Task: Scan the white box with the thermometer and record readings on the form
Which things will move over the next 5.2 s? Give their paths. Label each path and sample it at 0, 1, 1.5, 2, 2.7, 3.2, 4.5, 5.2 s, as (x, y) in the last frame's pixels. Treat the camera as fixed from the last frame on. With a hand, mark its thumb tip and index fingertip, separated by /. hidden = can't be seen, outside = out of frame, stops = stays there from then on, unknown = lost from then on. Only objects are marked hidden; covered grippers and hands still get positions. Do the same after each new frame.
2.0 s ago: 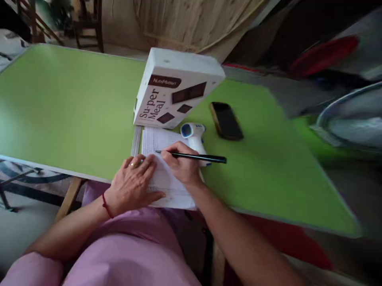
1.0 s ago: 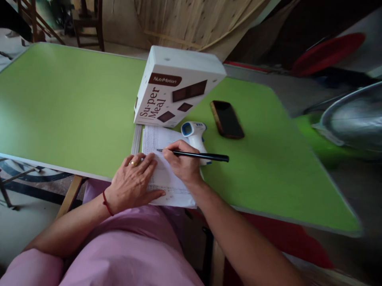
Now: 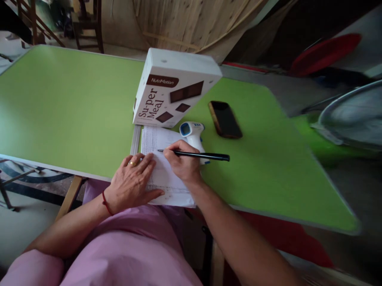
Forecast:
white Super Meal box: (170, 91) (170, 91) (170, 91) (170, 91) (170, 91) (170, 91) (161, 85) (183, 160)
black pen: (195, 154) (194, 154) (194, 154) (196, 155) (193, 154) (178, 159) (179, 146) hidden
left hand: (161, 192)/(154, 162) (162, 192)/(154, 162) (161, 193)/(154, 162) (161, 192)/(153, 162) (161, 193)/(154, 162) (161, 191)/(153, 162) (146, 107)/(136, 101) (157, 170)/(148, 152)
right hand: (165, 149)/(166, 153) (164, 149)/(167, 153) (166, 149)/(168, 153) (167, 149)/(168, 153) (164, 148)/(167, 153) (177, 145)/(165, 142) (178, 154)/(172, 149) (180, 159)/(178, 157)

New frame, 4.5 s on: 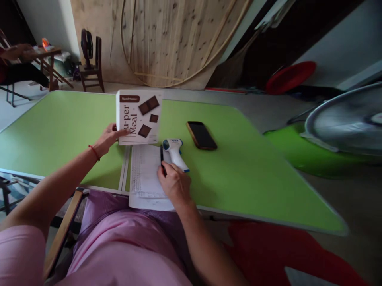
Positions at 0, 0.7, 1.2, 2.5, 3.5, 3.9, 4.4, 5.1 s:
white Super Meal box: (139, 118) (151, 166) (151, 166) (150, 162) (150, 162) (150, 162) (152, 163) (138, 122)
white and blue infrared thermometer: (175, 153) (175, 153) (174, 134) (168, 180) (167, 180) (167, 180) (234, 147) (174, 146)
left hand: (131, 132)/(125, 128) (133, 174)/(132, 164) (133, 176)/(130, 167) (135, 176)/(132, 166) (135, 176)/(134, 164) (135, 176)/(133, 164) (135, 177)/(133, 167) (128, 147)/(125, 135)
right hand: (162, 166)/(159, 163) (163, 170)/(162, 169) (173, 148)/(175, 152) (159, 179)/(154, 179) (158, 178)/(152, 181) (159, 178)/(153, 180) (207, 149)/(206, 150) (168, 153)/(176, 151)

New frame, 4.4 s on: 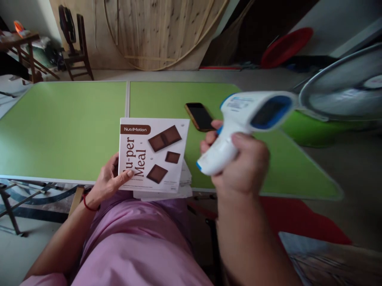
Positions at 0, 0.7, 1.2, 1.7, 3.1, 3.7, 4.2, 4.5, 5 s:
white Super Meal box: (152, 154) (133, 109) (141, 101) (141, 105) (138, 107) stops
black pen: hidden (163, 148) (163, 148) (163, 148) (154, 151) (160, 153) (159, 156) stops
white and blue infrared thermometer: (242, 126) (172, 132) (172, 133) (170, 134) (165, 139) stops
left hand: (135, 171)/(131, 160) (123, 139)/(119, 126) (128, 120)/(126, 108) (127, 133)/(114, 110) (149, 186)/(144, 168) stops
right hand: (212, 131)/(210, 132) (166, 140)/(174, 137) (166, 140)/(176, 138) (165, 141)/(175, 138) (153, 144)/(150, 150) (149, 156)/(150, 156) (148, 157)/(146, 158) stops

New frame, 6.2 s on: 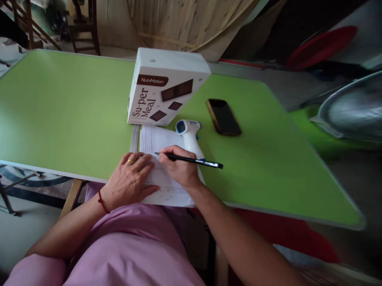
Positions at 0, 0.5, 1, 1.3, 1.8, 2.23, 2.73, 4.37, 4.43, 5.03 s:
white Super Meal box: (163, 89) (163, 89) (163, 89) (163, 89) (163, 89) (163, 89) (163, 89) hidden (191, 68) (187, 145)
black pen: (190, 160) (191, 160) (193, 158) (192, 159) (192, 159) (192, 159) (191, 163) (178, 147) (178, 148) hidden
right hand: (161, 154)/(159, 156) (161, 153)/(159, 156) (164, 152)/(162, 155) (163, 153)/(161, 156) (164, 153)/(162, 155) (162, 153)/(160, 155) (168, 149)/(162, 149) (178, 156)/(172, 150) (178, 156)/(172, 150) (183, 162)/(177, 155)

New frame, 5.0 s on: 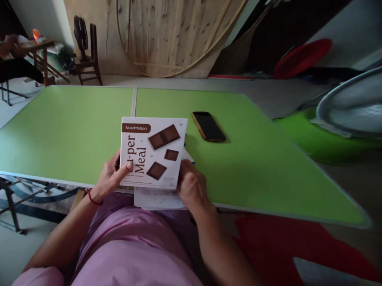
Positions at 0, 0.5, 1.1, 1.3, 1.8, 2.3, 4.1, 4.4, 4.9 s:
white Super Meal box: (152, 153) (151, 151) (150, 149) (150, 149) (151, 150) (151, 149) (152, 152) (134, 109) (146, 111)
white and blue infrared thermometer: (187, 156) (185, 159) (179, 169) (170, 165) (170, 165) (169, 164) hidden (176, 138) (177, 138)
left hand: (134, 162)/(135, 151) (136, 165)/(135, 151) (138, 166)/(137, 155) (138, 166)/(137, 157) (138, 166)/(136, 157) (138, 166)/(137, 155) (136, 167)/(132, 155) (126, 132)/(118, 120) (134, 130)/(129, 116)
right hand: (172, 170)/(167, 164) (175, 145)/(178, 148) (164, 175)/(159, 165) (158, 168)/(154, 162) (157, 167)/(154, 164) (157, 168)/(154, 165) (171, 147)/(176, 145) (171, 146)/(178, 142) (171, 146)/(179, 142)

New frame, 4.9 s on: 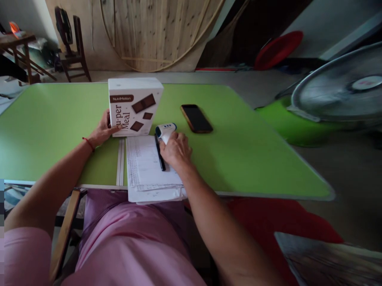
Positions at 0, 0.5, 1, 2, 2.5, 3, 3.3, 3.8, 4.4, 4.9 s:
black pen: (160, 153) (160, 153) (158, 146) (170, 160) stops
white and blue infrared thermometer: (166, 133) (166, 134) (159, 142) stops
left hand: (124, 128)/(119, 114) (132, 165)/(125, 143) (146, 190)/(142, 173) stops
right hand: (162, 142)/(169, 138) (162, 142)/(169, 138) (157, 148)/(156, 146) (151, 152)/(146, 155) (146, 161)/(147, 163) stops

